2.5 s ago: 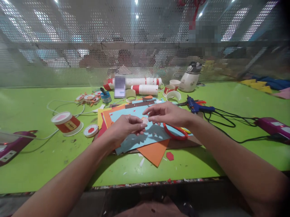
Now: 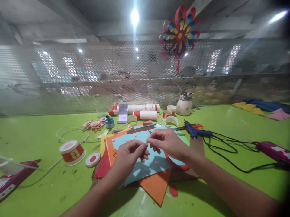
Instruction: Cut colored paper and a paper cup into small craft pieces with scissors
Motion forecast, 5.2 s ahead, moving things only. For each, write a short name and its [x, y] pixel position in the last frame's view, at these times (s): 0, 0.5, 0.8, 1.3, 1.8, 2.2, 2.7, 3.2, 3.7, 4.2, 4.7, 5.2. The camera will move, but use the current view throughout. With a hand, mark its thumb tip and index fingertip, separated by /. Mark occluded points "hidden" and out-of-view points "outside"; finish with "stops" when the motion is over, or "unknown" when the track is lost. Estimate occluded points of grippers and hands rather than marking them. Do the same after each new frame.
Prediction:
small white and orange paper cutout: [147, 144] [150, 147] [150, 154] [151, 153] [152, 164] [153, 169] [152, 159] hidden hidden hidden hidden hidden
left hand: [149, 144]/[149, 151] [150, 151]/[155, 158] [152, 161]/[155, 168] [149, 162]/[156, 162] [152, 170]/[156, 172] [156, 179]/[158, 175] [154, 167]/[156, 172] [154, 164]/[158, 165] [154, 164]/[157, 167] [155, 163]/[159, 162] [156, 161]/[157, 162] [155, 160]/[157, 161]
right hand: [145, 139]/[149, 144] [150, 143]/[153, 147] [152, 149]/[154, 152] [151, 147]/[156, 152] [152, 162]/[155, 167] [153, 168]/[155, 172] [152, 160]/[147, 160] [151, 158]/[149, 163] [151, 157]/[154, 161] [150, 154]/[154, 159] stops

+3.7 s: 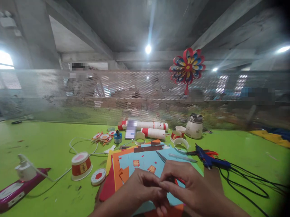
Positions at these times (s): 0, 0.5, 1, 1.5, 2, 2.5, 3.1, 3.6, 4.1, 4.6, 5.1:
small white and orange paper cutout: hidden hidden hidden hidden hidden hidden hidden hidden hidden [161, 180] [161, 187]
left hand: [166, 193]/[169, 198] [167, 192]/[170, 192] [167, 190]/[169, 192] [166, 188]/[168, 191] [167, 189]/[166, 191] [166, 188]/[168, 189] [166, 188]/[167, 192] [165, 189]/[166, 193] [165, 191]/[167, 193] [163, 189]/[163, 192] [164, 192]/[164, 199]
right hand: [161, 184]/[164, 190] [160, 180]/[164, 187] [159, 177]/[162, 186] [159, 178]/[163, 185] [159, 180]/[158, 181] [158, 177]/[162, 185] [159, 179]/[161, 186] [160, 178]/[161, 185] [159, 179]/[163, 187] [163, 181]/[159, 178] [165, 188]/[161, 185]

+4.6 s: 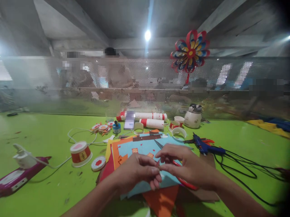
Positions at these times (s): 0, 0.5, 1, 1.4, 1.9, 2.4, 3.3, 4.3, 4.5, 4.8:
small white and orange paper cutout: [158, 165] [158, 171] [162, 177] [160, 168] [159, 162] [159, 166] stops
left hand: [161, 173]/[160, 175] [161, 175]/[160, 181] [163, 182]/[163, 187] [158, 162]/[162, 176] [159, 161]/[161, 171] [156, 161]/[160, 173] [157, 162]/[159, 175] [160, 172]/[161, 173] [160, 170]/[161, 174] [159, 170]/[160, 176]
right hand: [161, 166]/[157, 163] [162, 172]/[158, 170] [163, 177]/[163, 178] [161, 166]/[163, 168] [159, 159]/[161, 164] [161, 167]/[161, 169] [160, 167]/[159, 171] stops

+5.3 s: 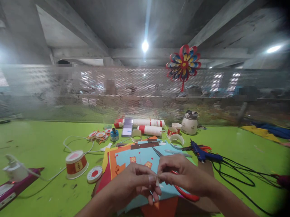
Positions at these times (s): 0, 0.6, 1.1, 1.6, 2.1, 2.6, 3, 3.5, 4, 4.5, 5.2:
left hand: [157, 178]/[159, 188] [160, 189]/[161, 194] [161, 187]/[162, 190] [161, 189]/[161, 198] [161, 190]/[161, 196] [162, 194]/[163, 196] [162, 194]/[164, 194] [162, 193]/[162, 195] [160, 188]/[161, 194] [160, 191]/[161, 196] [161, 192]/[160, 198]
right hand: [158, 176]/[161, 182] [159, 182]/[161, 188] [160, 181]/[162, 186] [159, 182]/[161, 189] [160, 183]/[159, 187] [161, 183]/[161, 190] [160, 182]/[162, 188] [159, 181]/[162, 188] [162, 183]/[158, 181] [163, 185]/[158, 184] [160, 183]/[160, 189]

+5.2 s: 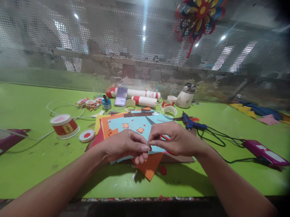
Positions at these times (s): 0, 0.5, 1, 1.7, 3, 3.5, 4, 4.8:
small white and orange paper cutout: [149, 145] [148, 132] [146, 130] [144, 128] [137, 109] [130, 111] [134, 117] [134, 120]
scissors with red and yellow handles: [161, 134] [161, 134] [161, 134] [161, 134] [171, 122] [159, 130] [158, 137] [159, 140]
left hand: [150, 150]/[149, 154] [148, 130]/[150, 139] [148, 133]/[148, 136] [148, 131]/[144, 138] [141, 110]/[139, 120] [134, 112]/[134, 118] [137, 119]/[138, 124] [137, 123]/[139, 126]
right hand: [151, 143]/[149, 148] [151, 132]/[150, 136] [147, 130]/[147, 135] [152, 128]/[152, 128] [165, 127]/[164, 124] [158, 142]/[159, 136] [162, 148]/[153, 141] [157, 149]/[153, 143]

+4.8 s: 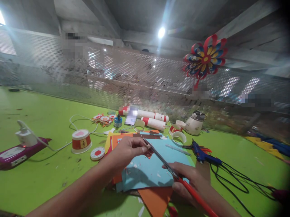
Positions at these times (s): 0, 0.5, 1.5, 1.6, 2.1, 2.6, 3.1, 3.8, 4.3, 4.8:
small white and orange paper cutout: [149, 146] [148, 147] [148, 146] [148, 145] [147, 147] [153, 156] [151, 156] [153, 154] [154, 162] [155, 162]
scissors with red and yellow handles: [173, 172] [172, 172] [175, 165] [175, 161] [174, 160] [181, 163] stops
left hand: [151, 150]/[152, 154] [150, 150]/[152, 154] [150, 148]/[151, 153] [150, 148]/[151, 153] [149, 146]/[147, 151] [155, 157]/[153, 159] [149, 158]/[153, 160] [156, 157]/[153, 159] [163, 166]/[156, 168] [156, 162]/[154, 167]
right hand: [170, 183]/[163, 173] [166, 182]/[167, 181] [168, 169]/[167, 163] [169, 165]/[169, 161] [177, 163]/[176, 157] [153, 155]/[152, 153] [152, 152]/[150, 150] [159, 148]/[155, 151] [155, 160]/[155, 164] [156, 161]/[158, 165]

